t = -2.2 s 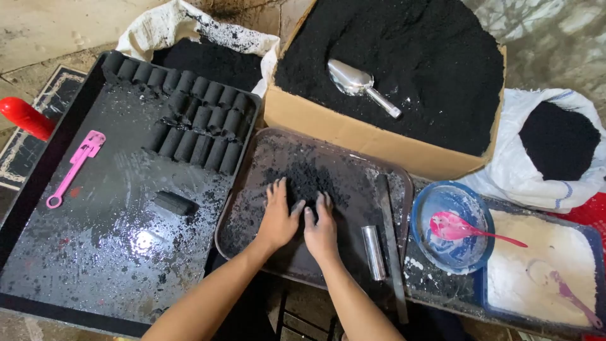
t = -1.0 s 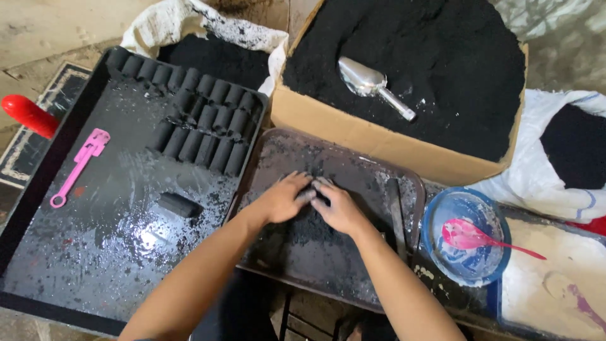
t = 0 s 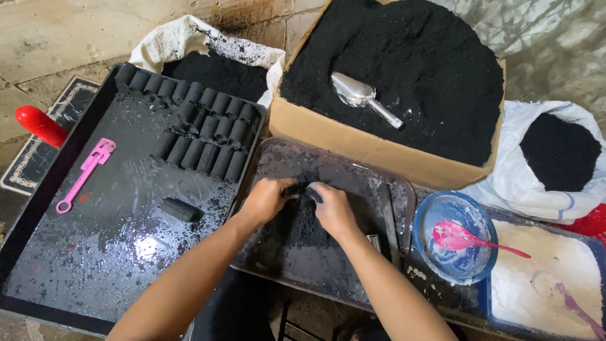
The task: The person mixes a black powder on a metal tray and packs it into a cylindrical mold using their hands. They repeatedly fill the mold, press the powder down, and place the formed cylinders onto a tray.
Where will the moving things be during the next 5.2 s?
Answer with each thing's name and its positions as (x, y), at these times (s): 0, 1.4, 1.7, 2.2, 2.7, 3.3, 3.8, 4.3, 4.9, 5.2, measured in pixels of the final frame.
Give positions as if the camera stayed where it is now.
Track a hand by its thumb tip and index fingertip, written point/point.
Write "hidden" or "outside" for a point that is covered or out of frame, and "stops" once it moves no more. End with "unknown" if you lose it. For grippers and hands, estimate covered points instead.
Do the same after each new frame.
left hand: (290, 196)/(297, 184) (285, 208)/(289, 196) (281, 204)/(265, 185) (281, 216)/(265, 195) (289, 220)/(271, 195) (301, 184)/(297, 170) (305, 210)/(301, 184) (288, 209)/(299, 195) (275, 235)/(282, 190) (285, 236)/(285, 192)
right hand: (317, 198)/(309, 184) (313, 202)/(307, 192) (321, 216)/(325, 197) (332, 241)/(350, 227) (334, 233)/(347, 214) (326, 189)/(330, 176) (305, 218)/(305, 192) (316, 210)/(309, 191) (304, 213)/(292, 182) (307, 207)/(294, 186)

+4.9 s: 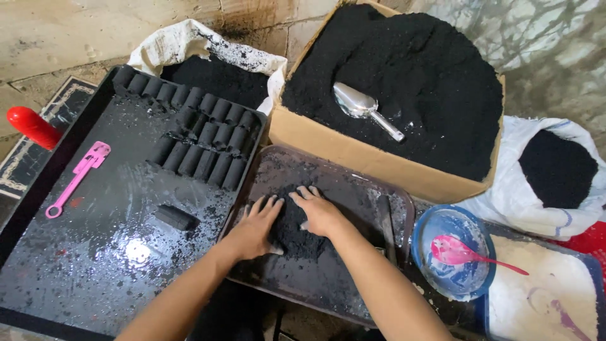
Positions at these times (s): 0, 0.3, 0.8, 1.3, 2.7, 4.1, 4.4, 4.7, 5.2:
small heap of damp black powder: (298, 225) (292, 226) (300, 227) (303, 229) (302, 223) (304, 213) (308, 210) (308, 215) (314, 219)
left hand: (275, 250)/(282, 203) (285, 250)/(286, 205) (274, 232)/(283, 207) (289, 243)/(289, 204) (285, 220)/(305, 203) (296, 232)/(294, 235) (298, 238)/(296, 232) (288, 236)/(301, 219) (307, 231)/(313, 224)
right hand: (304, 227)/(293, 194) (308, 221)/(295, 199) (311, 203)/(305, 191) (310, 215)/(305, 204) (319, 220)/(306, 210) (323, 237)/(313, 232) (318, 240)/(315, 228) (356, 267)/(358, 249) (344, 251)/(342, 239)

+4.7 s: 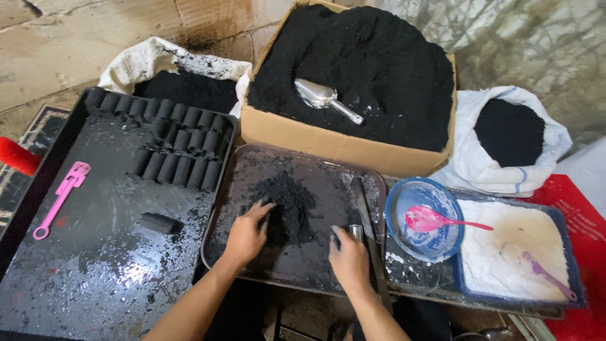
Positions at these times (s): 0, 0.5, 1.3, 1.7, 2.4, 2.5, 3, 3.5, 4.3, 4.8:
shiny metal tube mold: (356, 237) (356, 237) (359, 241) (349, 242) (333, 247) (335, 248) (353, 242) (345, 239) stops
left hand: (265, 221)/(275, 204) (282, 214)/(287, 207) (237, 197)/(270, 191) (291, 235)/(294, 226) (316, 252)/(326, 248) (318, 251)/(327, 248) (315, 239)/(320, 230) (340, 247)/(338, 221) (336, 252)/(339, 226) (318, 259)/(323, 250)
right hand: (332, 242)/(333, 225) (319, 228)/(316, 218) (355, 252)/(370, 240) (343, 250)/(358, 232) (334, 258)/(342, 237) (334, 258)/(342, 237) (338, 248)/(347, 230) (336, 249)/(342, 228) (345, 252)/(351, 229) (330, 244)/(341, 230)

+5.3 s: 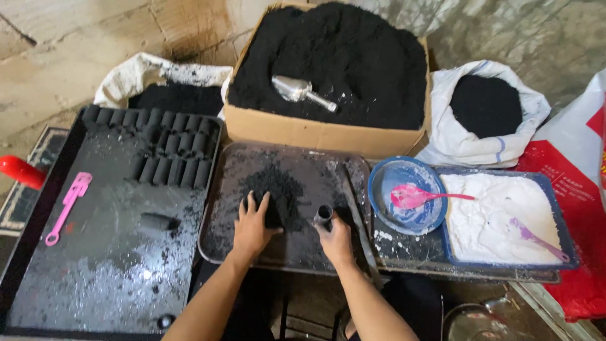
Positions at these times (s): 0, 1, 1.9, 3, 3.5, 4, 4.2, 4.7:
left hand: (281, 232)/(267, 195) (261, 212)/(260, 200) (253, 223)/(251, 206) (263, 208)/(269, 198) (309, 202)/(321, 196) (318, 204)/(329, 203) (322, 205)/(332, 205) (321, 206)/(334, 205)

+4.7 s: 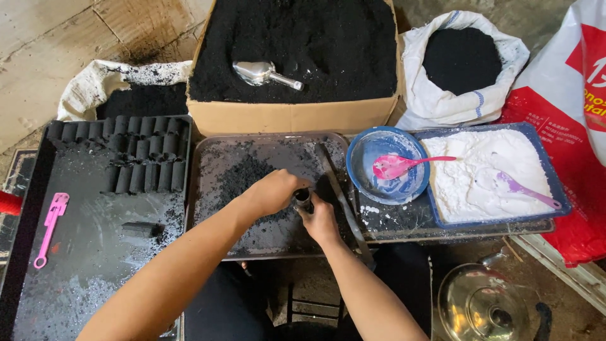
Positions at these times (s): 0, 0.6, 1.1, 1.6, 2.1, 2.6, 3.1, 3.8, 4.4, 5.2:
left hand: (293, 189)/(308, 186) (296, 190)/(310, 183) (265, 212)/(270, 186) (250, 206)/(257, 191) (276, 187)/(289, 178) (290, 182)/(303, 181) (295, 188)/(299, 187) (297, 189)/(309, 186) (293, 187)/(304, 186) (287, 218)/(295, 201)

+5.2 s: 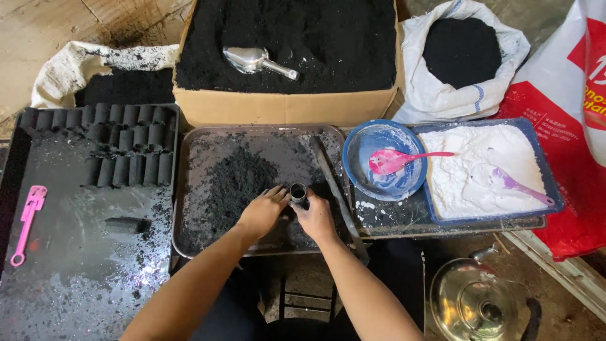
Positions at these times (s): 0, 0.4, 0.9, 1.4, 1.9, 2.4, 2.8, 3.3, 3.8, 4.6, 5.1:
left hand: (280, 215)/(288, 197) (257, 207)/(264, 202) (240, 205)/(255, 194) (240, 189)/(248, 186) (271, 183)/(283, 183) (286, 184)/(293, 188) (285, 185)/(295, 188) (288, 184)/(298, 185) (289, 190)/(312, 180) (276, 187)/(289, 172) (286, 214)/(289, 198)

